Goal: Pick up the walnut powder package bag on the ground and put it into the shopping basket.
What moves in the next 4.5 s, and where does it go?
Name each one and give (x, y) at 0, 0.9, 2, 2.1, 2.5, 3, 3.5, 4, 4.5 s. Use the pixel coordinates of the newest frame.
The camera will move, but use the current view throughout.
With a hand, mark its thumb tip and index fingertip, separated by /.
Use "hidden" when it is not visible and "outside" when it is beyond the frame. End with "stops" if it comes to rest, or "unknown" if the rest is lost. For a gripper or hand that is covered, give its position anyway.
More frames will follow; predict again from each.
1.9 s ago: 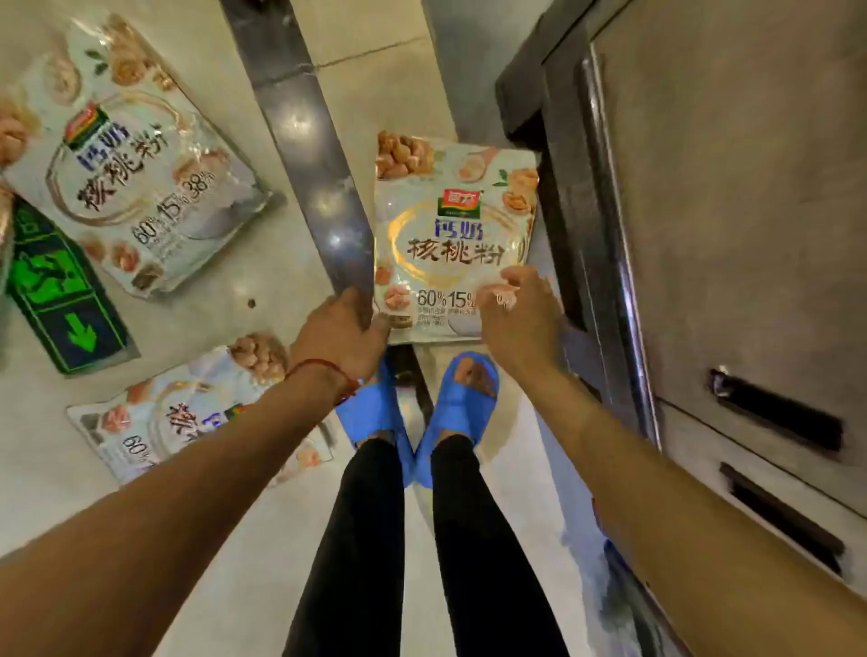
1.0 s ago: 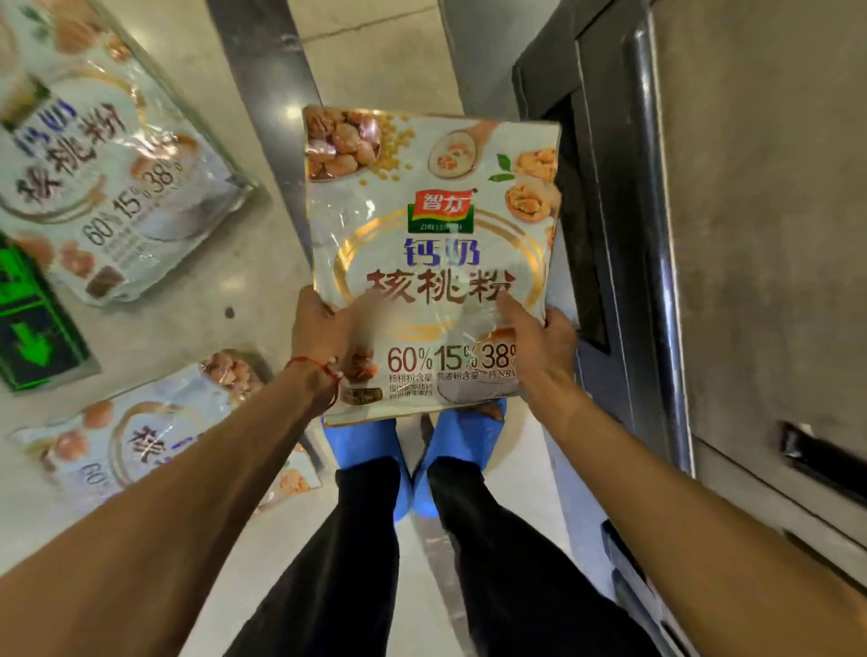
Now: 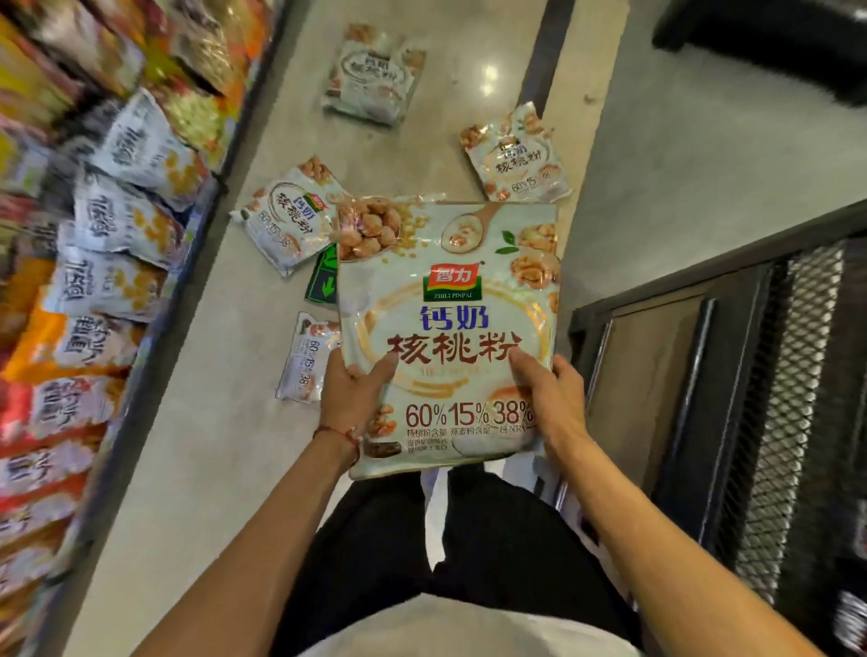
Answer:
pale green walnut powder bag: (450, 335) outside outside outside outside outside outside outside outside
left hand: (393, 357)/(375, 350) outside outside outside outside outside outside outside outside
right hand: (512, 355)/(518, 357) outside/(241, 621) outside outside outside outside outside outside outside

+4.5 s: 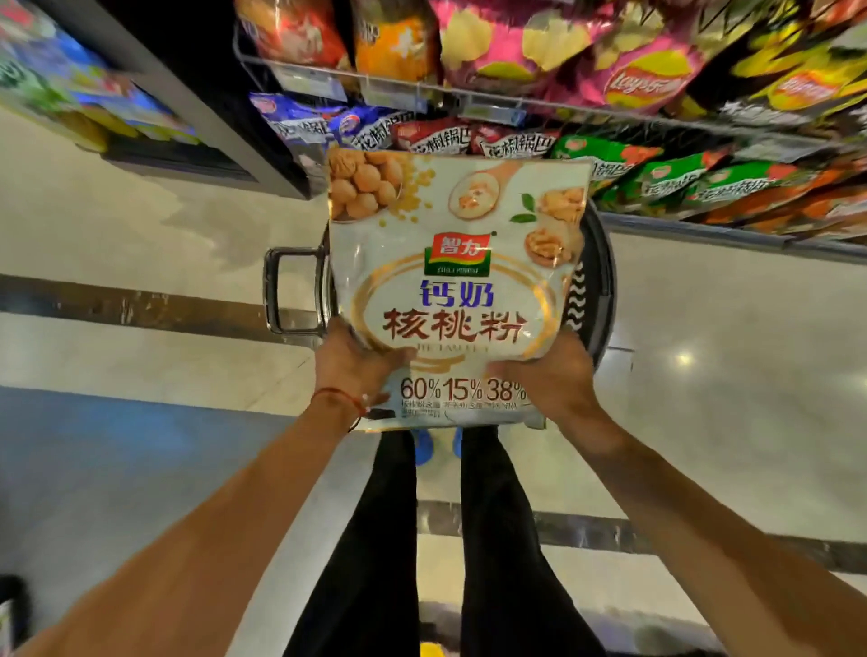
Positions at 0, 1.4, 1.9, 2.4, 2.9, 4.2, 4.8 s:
pale green walnut powder bag: (452, 301) (446, 251) (449, 255) (449, 255) (449, 255) hidden hidden
left hand: (411, 354)/(370, 328) (415, 283)/(385, 274) (457, 337)/(433, 314) (485, 430)/(469, 374) (789, 624)/(739, 525) outside outside
right hand: (486, 369)/(518, 336) (475, 278)/(503, 265) (522, 343)/(531, 327) (594, 467)/(605, 437) outside outside outside

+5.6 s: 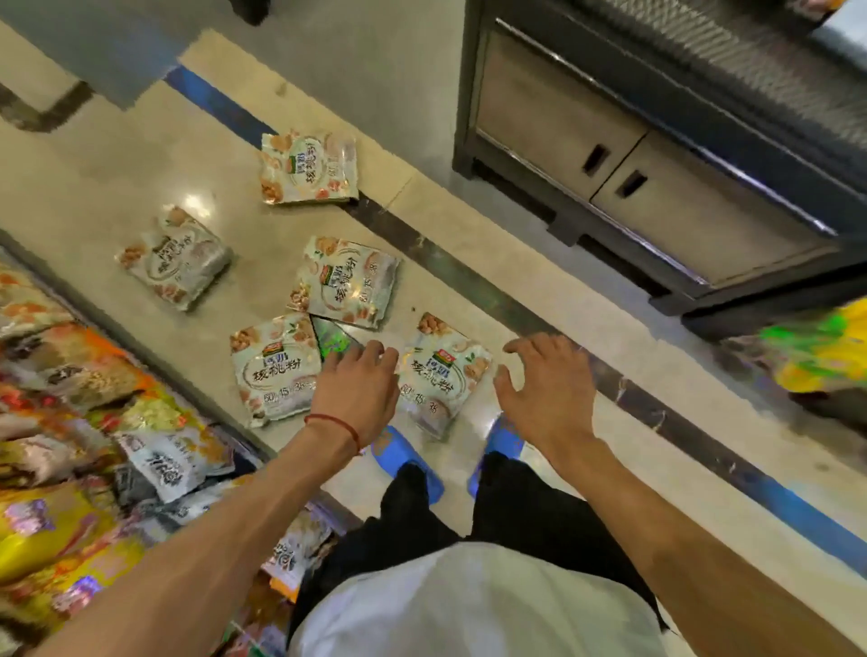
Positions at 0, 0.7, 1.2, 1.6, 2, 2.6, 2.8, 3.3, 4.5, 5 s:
pale green walnut powder bag: (438, 373) (438, 373) (438, 373) (437, 372) (438, 374) (478, 380) (500, 390) (584, 468) outside outside
left hand: (385, 389)/(377, 367) (436, 397)/(433, 385) (411, 385)/(408, 378) (410, 373)/(392, 366) (412, 373)/(400, 372) (436, 367)/(424, 380) (459, 369)/(444, 383) (547, 420)/(525, 428) outside outside
right hand: (506, 368)/(511, 359) (495, 417)/(500, 416) (459, 402)/(461, 401) (450, 391)/(463, 403) (455, 385)/(455, 399) (508, 403)/(505, 409) (539, 415)/(531, 423) (629, 537)/(608, 533) outside outside

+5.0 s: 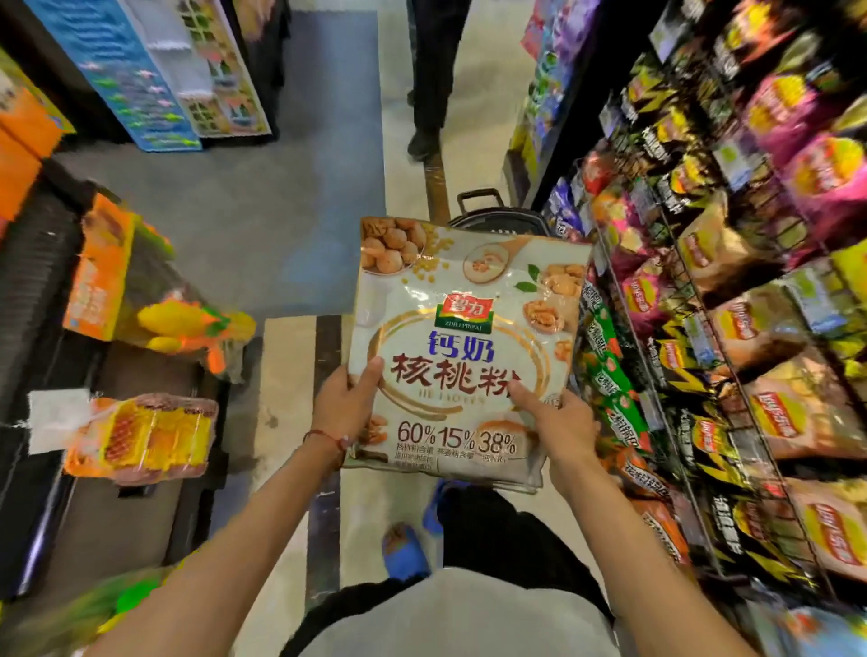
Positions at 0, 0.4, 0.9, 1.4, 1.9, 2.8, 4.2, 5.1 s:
pale green walnut powder bag: (458, 355) (501, 230) (551, 188) (539, 201) (529, 235) (503, 296) (517, 285) (517, 285)
left hand: (378, 360)/(379, 378) (441, 220)/(433, 238) (506, 188)/(498, 184) (505, 191)/(501, 182) (502, 226)/(501, 213) (486, 286)/(489, 273) (524, 183)/(526, 188) (522, 391)/(544, 402)
right hand: (513, 387)/(521, 382) (537, 265)/(542, 266) (563, 227)/(574, 226) (520, 233)/(541, 247) (518, 261)/(533, 274) (496, 320)/(506, 332) (529, 215)/(537, 229) (478, 423)/(482, 441)

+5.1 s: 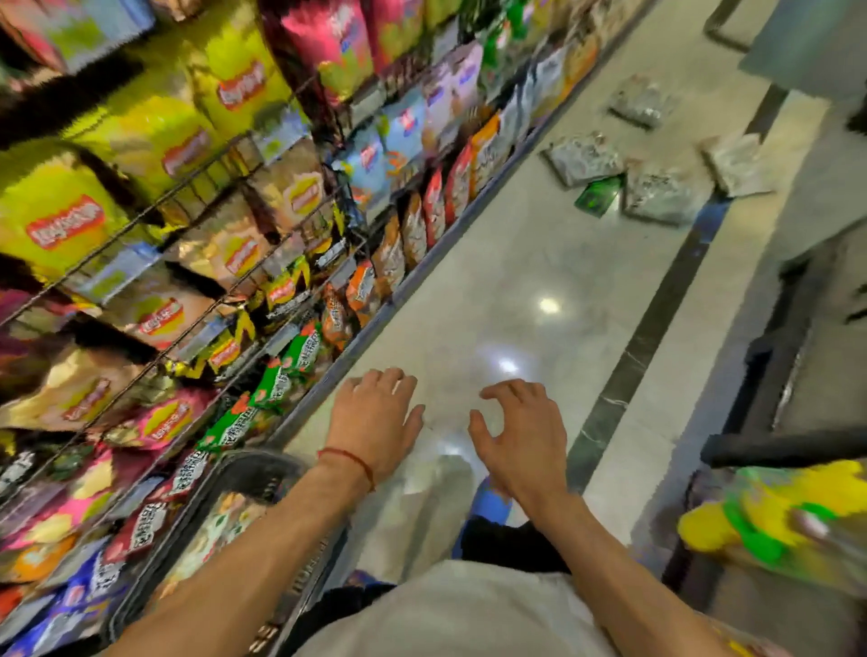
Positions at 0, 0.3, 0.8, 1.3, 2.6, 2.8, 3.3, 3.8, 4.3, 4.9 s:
pale green walnut powder bag: (661, 195) (661, 195) (661, 195) (661, 195) (661, 195) (661, 195) (661, 195) (655, 191) (664, 179) (700, 94)
left hand: (421, 407)/(409, 386) (525, 325)/(512, 310) (609, 185)/(599, 180) (673, 99)/(666, 97) (738, 39)/(723, 44) (727, 62)/(709, 69) (682, 140)/(672, 143) (648, 186)/(630, 193) (655, 178)/(642, 180) (691, 91)/(676, 95)
right hand: (477, 415)/(484, 401) (589, 338)/(595, 329) (686, 199)/(691, 196) (746, 114)/(751, 112) (798, 40)/(794, 50) (777, 71)/(774, 80) (728, 147)/(727, 152) (686, 191)/(686, 205) (695, 180)/(696, 185) (744, 94)/(743, 94)

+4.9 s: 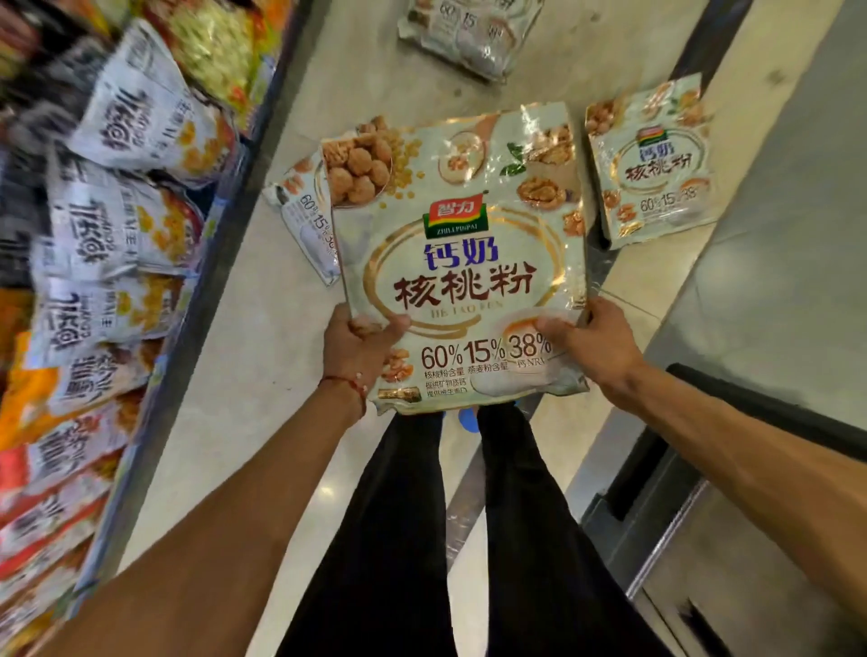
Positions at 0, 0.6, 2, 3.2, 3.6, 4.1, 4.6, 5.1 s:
pale green walnut powder bag: (461, 264) (365, 321) outside outside outside outside outside outside
left hand: (407, 324)/(380, 317) (263, 461)/(244, 449) outside outside outside outside outside outside
right hand: (538, 326)/(544, 309) (500, 415)/(496, 372) outside outside outside outside outside outside

